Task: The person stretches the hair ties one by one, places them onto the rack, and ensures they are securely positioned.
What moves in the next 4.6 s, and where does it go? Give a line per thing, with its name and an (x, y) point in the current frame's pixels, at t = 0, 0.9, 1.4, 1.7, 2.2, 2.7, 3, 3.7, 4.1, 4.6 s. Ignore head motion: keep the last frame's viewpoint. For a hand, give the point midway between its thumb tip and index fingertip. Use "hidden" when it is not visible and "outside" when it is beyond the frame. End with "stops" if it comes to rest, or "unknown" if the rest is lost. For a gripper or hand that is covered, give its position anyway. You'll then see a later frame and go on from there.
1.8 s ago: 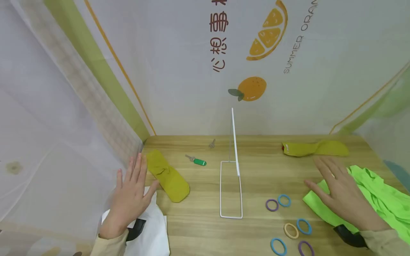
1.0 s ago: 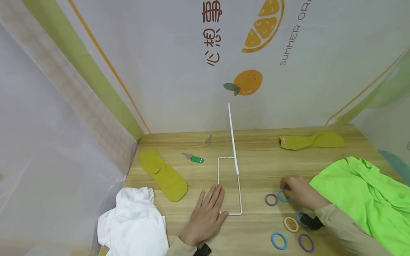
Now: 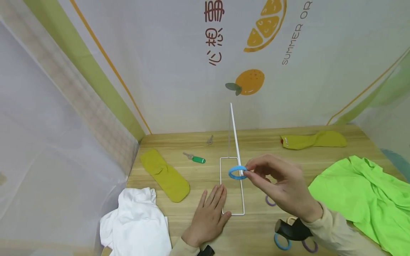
blue hair tie: (238, 173) (236, 149) (233, 137) (232, 130) stops
purple hair tie: (271, 201) (271, 201) (271, 201) (271, 201) (271, 201) (271, 201) (273, 198) (263, 187) (254, 188) (244, 173)
right hand: (248, 174) (242, 153) (239, 140) (237, 134) (257, 154) (277, 195) (273, 195) (264, 185) (259, 184) (253, 170)

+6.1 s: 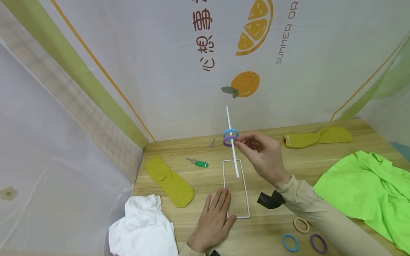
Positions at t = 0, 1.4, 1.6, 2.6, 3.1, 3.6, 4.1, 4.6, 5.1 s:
blue hair tie: (290, 243) (290, 240) (287, 240) (259, 197) (240, 178) (235, 161) (233, 150) (231, 142) (230, 137)
right hand: (237, 143) (294, 238) (292, 237) (262, 193) (248, 176) (240, 163) (238, 152) (236, 144) (236, 140)

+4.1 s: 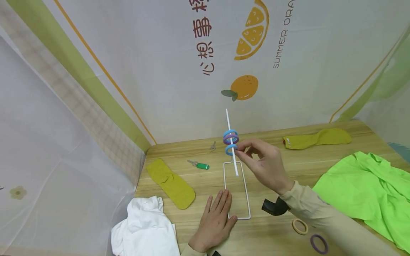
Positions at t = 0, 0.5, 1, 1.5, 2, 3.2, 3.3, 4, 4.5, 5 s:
blue hair tie: (232, 149) (230, 142) (230, 137) stops
beige hair tie: (300, 227) (300, 227) (300, 227) (300, 227) (302, 225) (250, 183) (246, 182) (235, 158) (231, 144) (230, 137)
right hand: (237, 152) (236, 145) (235, 141) (271, 178) (302, 225) (255, 184) (254, 183) (241, 162) (236, 147) (235, 142)

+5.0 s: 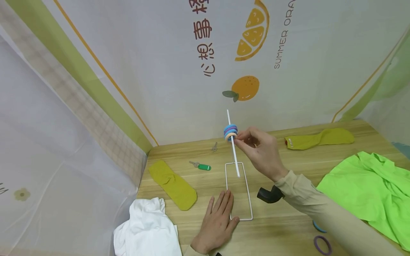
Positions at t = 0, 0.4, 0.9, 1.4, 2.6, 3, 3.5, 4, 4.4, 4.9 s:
blue hair tie: (320, 226) (320, 226) (320, 226) (321, 224) (244, 189) (237, 171) (234, 152) (231, 141) (230, 136) (231, 136)
right hand: (236, 142) (242, 144) (305, 195) (316, 216) (253, 182) (244, 169) (240, 153) (237, 143) (236, 139) (265, 161)

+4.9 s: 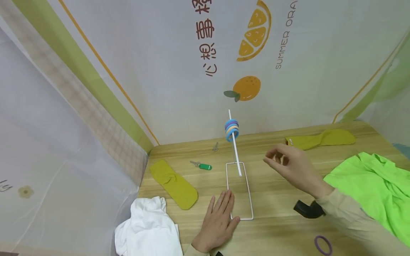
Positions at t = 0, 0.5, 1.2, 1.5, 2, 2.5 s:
purple hair tie: (323, 245) (323, 245) (306, 221) (281, 198) (248, 181) (242, 172)
right hand: (266, 161) (324, 230) (307, 218) (283, 195) (255, 177) (247, 168)

